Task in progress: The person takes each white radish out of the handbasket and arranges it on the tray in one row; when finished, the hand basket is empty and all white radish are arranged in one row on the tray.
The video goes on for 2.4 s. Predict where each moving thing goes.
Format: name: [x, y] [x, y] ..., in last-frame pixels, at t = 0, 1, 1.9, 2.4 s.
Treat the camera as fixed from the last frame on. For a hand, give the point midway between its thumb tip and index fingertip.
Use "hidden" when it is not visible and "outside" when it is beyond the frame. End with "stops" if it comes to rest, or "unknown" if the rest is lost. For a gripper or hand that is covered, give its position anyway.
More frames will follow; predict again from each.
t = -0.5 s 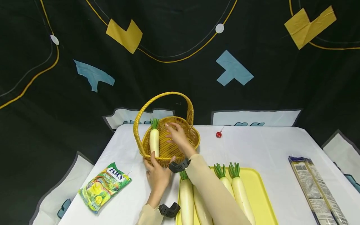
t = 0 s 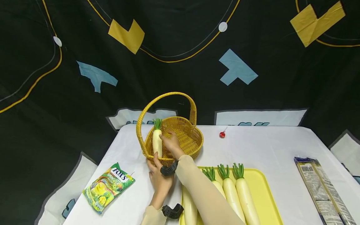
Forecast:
white radish with green top: [157, 141] [160, 139] [189, 140] [248, 172]
right hand: [161, 132] [158, 135] [188, 134] [245, 163]

